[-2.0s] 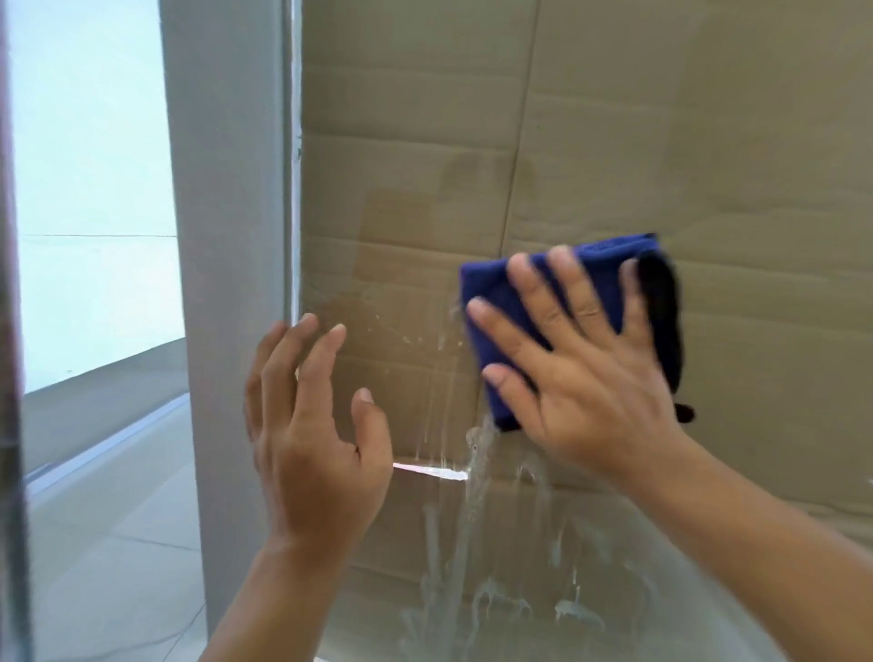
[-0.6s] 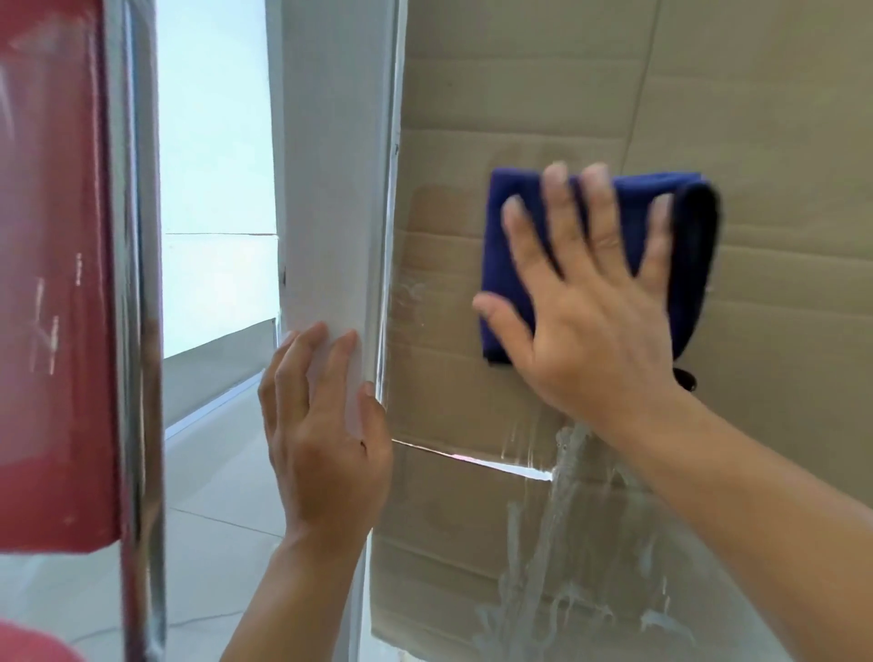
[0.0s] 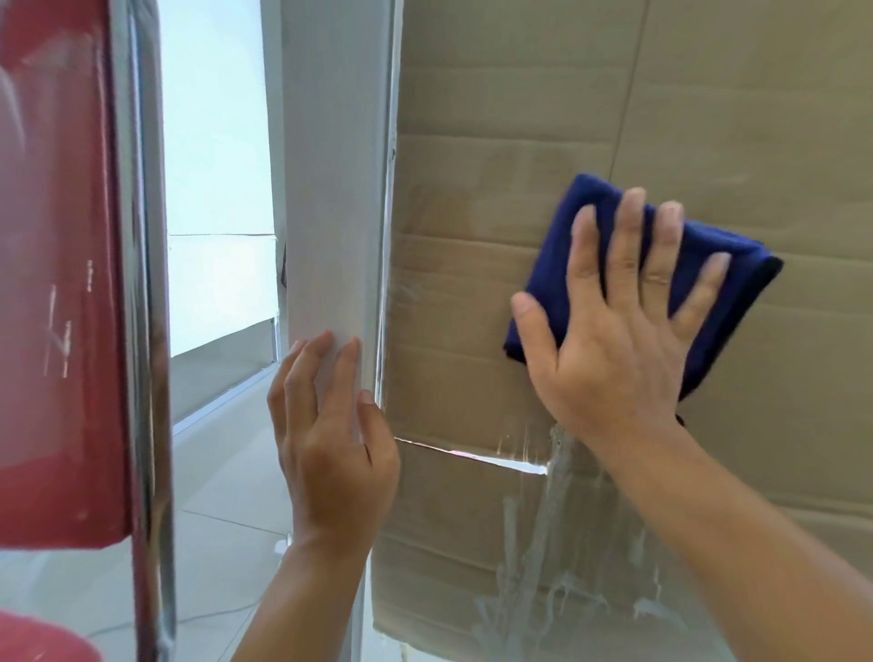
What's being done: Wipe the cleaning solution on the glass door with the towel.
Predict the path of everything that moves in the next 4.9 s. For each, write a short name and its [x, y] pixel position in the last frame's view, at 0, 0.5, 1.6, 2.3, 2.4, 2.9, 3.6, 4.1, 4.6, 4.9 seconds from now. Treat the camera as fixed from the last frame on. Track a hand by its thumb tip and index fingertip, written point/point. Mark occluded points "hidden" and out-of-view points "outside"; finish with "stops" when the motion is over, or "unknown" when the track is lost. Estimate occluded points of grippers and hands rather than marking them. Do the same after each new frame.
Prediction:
blue towel with black trim: [641, 284] [606, 218] [533, 350] [560, 409] [598, 415] [772, 467] outside [810, 583] [716, 579] [805, 590]
left hand: [353, 394]/[344, 343] [351, 395]/[348, 346] [380, 403]/[373, 358] [429, 422]/[434, 374] [429, 424]/[433, 376] [446, 444]/[443, 387] [543, 473]/[537, 420] [590, 493]/[588, 439] [600, 502]/[603, 451] [527, 474]/[539, 435]
right hand: [528, 293]/[593, 211] [492, 237]/[539, 135] [460, 363]/[476, 294] [482, 413]/[498, 351] [520, 413]/[543, 354] [692, 425]/[778, 396] [852, 509]/outside [726, 546]/[803, 514] [622, 557]/[678, 516] [754, 544]/[835, 533]

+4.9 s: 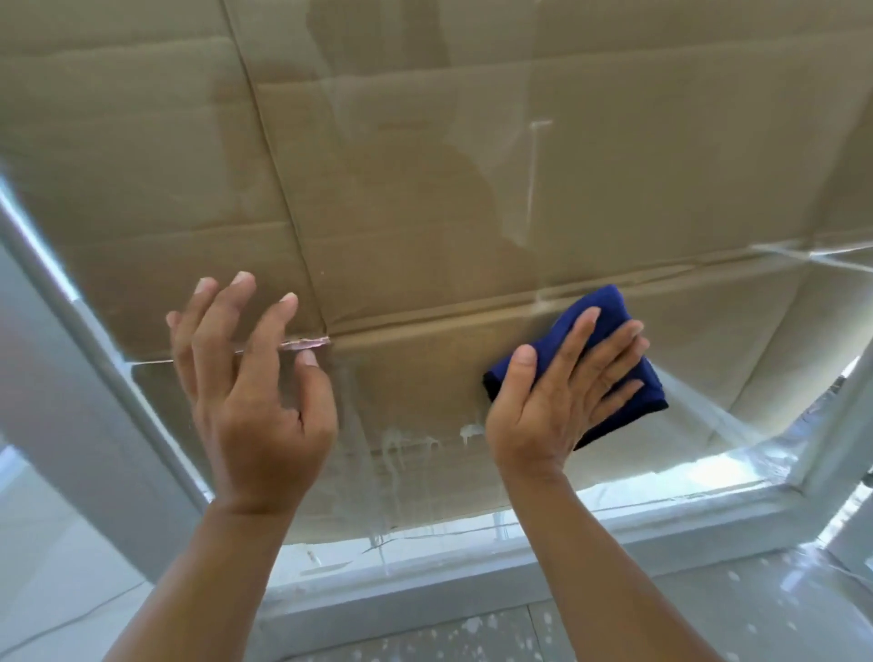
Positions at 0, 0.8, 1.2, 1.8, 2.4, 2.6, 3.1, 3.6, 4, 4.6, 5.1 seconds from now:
blue towel with black trim: [580, 366] [383, 319] [280, 372] [242, 374] [403, 354] [372, 414] [577, 405] [574, 451] [519, 498] [549, 520] [647, 502]
left hand: [291, 349]/[287, 304] [112, 422]/[23, 376] [97, 417]/[30, 368] [72, 428]/[42, 375] [248, 424]/[181, 372] [259, 407]/[201, 357] [363, 408]/[354, 357] [427, 416]/[420, 365] [445, 415]/[439, 368] [453, 420]/[451, 377] [427, 433]/[429, 391]
right hand: [536, 341]/[601, 308] [300, 342]/[300, 270] [261, 429]/[189, 396] [217, 432]/[146, 391] [329, 388]/[317, 325] [339, 454]/[300, 418] [534, 383]/[604, 360] [539, 429]/[607, 412] [496, 488]/[555, 472] [545, 484]/[591, 493] [658, 461]/[690, 485]

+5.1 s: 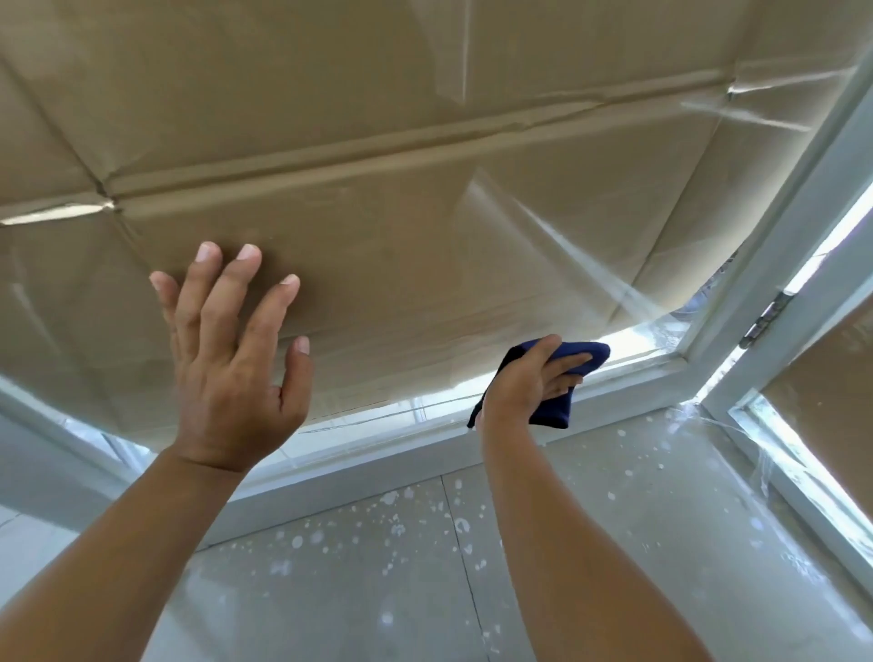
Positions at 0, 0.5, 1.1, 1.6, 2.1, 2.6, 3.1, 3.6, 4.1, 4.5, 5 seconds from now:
blue towel with black trim: [546, 378] [463, 394] [464, 335] [394, 363] [345, 358] [321, 384] [295, 396] [338, 428] [364, 424] [297, 432] [266, 346]
left hand: [290, 321]/[285, 272] [184, 365]/[156, 289] [155, 342]/[84, 278] [108, 366]/outside [101, 360]/outside [127, 372]/[28, 303] [141, 405]/[60, 330] [134, 411]/[62, 332] [136, 410]/[62, 334] [138, 411]/[62, 334] [103, 414]/[58, 338]
right hand: [557, 338]/[587, 359] [475, 348]/[506, 370] [407, 343]/[444, 297] [392, 391]/[342, 385] [369, 374]/[296, 366] [323, 412]/[278, 388] [315, 408]/[248, 398] [354, 434]/[304, 424] [385, 428]/[338, 423] [328, 436]/[265, 434] [291, 366]/[216, 341]

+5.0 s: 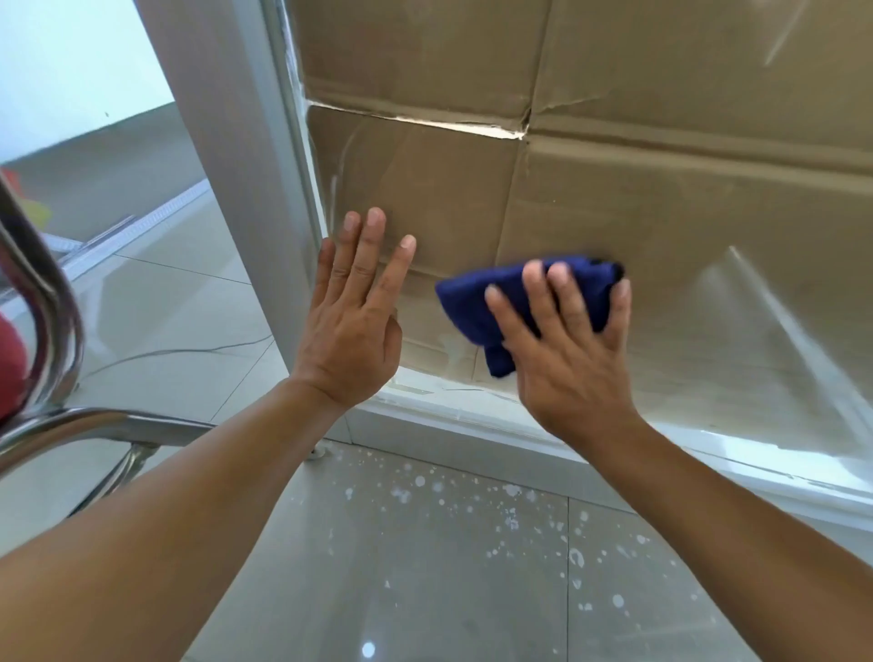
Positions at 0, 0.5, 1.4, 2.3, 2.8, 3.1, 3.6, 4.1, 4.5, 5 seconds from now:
blue towel with black trim: [529, 306] [512, 336] [460, 351] [469, 389] [406, 282] [452, 250] [373, 312] [410, 390] [405, 402] [518, 431]
left hand: [381, 304]/[396, 231] [355, 305]/[351, 222] [323, 331]/[281, 249] [312, 327]/[279, 251] [317, 322]/[283, 253] [311, 323]/[282, 253] [296, 342]/[280, 274] [307, 356]/[287, 282] [318, 361]/[298, 294] [350, 368]/[343, 292]
right hand: [533, 332]/[500, 284] [531, 354]/[486, 313] [480, 371]/[428, 338] [493, 409]/[444, 380] [411, 314]/[382, 257] [448, 275]/[423, 212] [379, 333]/[337, 291] [400, 423]/[366, 384] [367, 429]/[346, 383] [509, 460]/[492, 425]

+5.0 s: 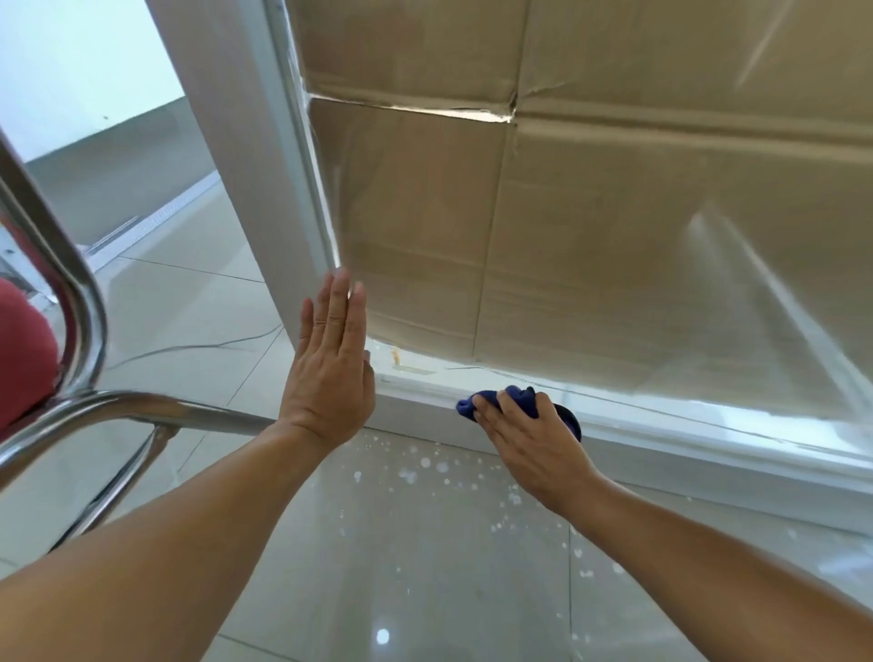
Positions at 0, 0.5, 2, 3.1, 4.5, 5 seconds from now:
blue towel with black trim: [518, 410] [611, 431] [826, 491] outside outside [813, 412]
left hand: [355, 352]/[346, 279] [486, 398]/[511, 335] [708, 433]/[741, 397] [808, 427]/[821, 402] outside outside/[853, 366]
right hand: [511, 437]/[493, 404] [609, 475]/[585, 421] [834, 521]/[805, 460] outside outside outside

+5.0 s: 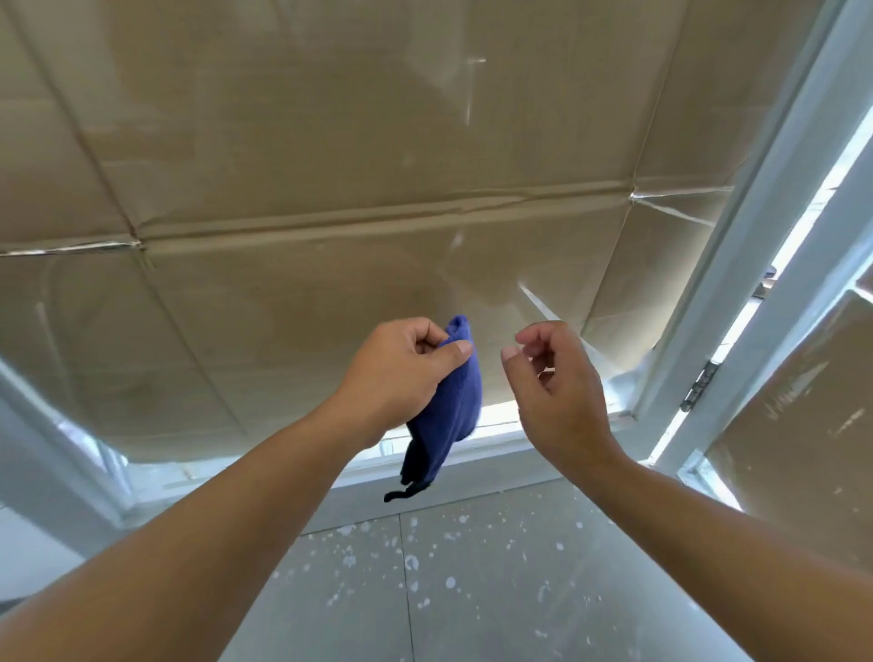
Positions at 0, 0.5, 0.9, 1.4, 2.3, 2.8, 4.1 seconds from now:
blue towel with black trim: [445, 403] [451, 398] [455, 402] [466, 394] [461, 383] [471, 369] [491, 345]
left hand: [468, 342]/[455, 361] [453, 337]/[460, 353] [471, 351]/[452, 353] [460, 369]/[455, 372] [465, 309]/[466, 312] [462, 327]/[457, 295] [430, 330]/[437, 322]
right hand: [507, 351]/[509, 346] [442, 391]/[458, 359] [432, 409]/[453, 363] [531, 334]/[513, 327] [533, 337]/[487, 401] [511, 346]/[496, 350] [542, 321]/[529, 323]

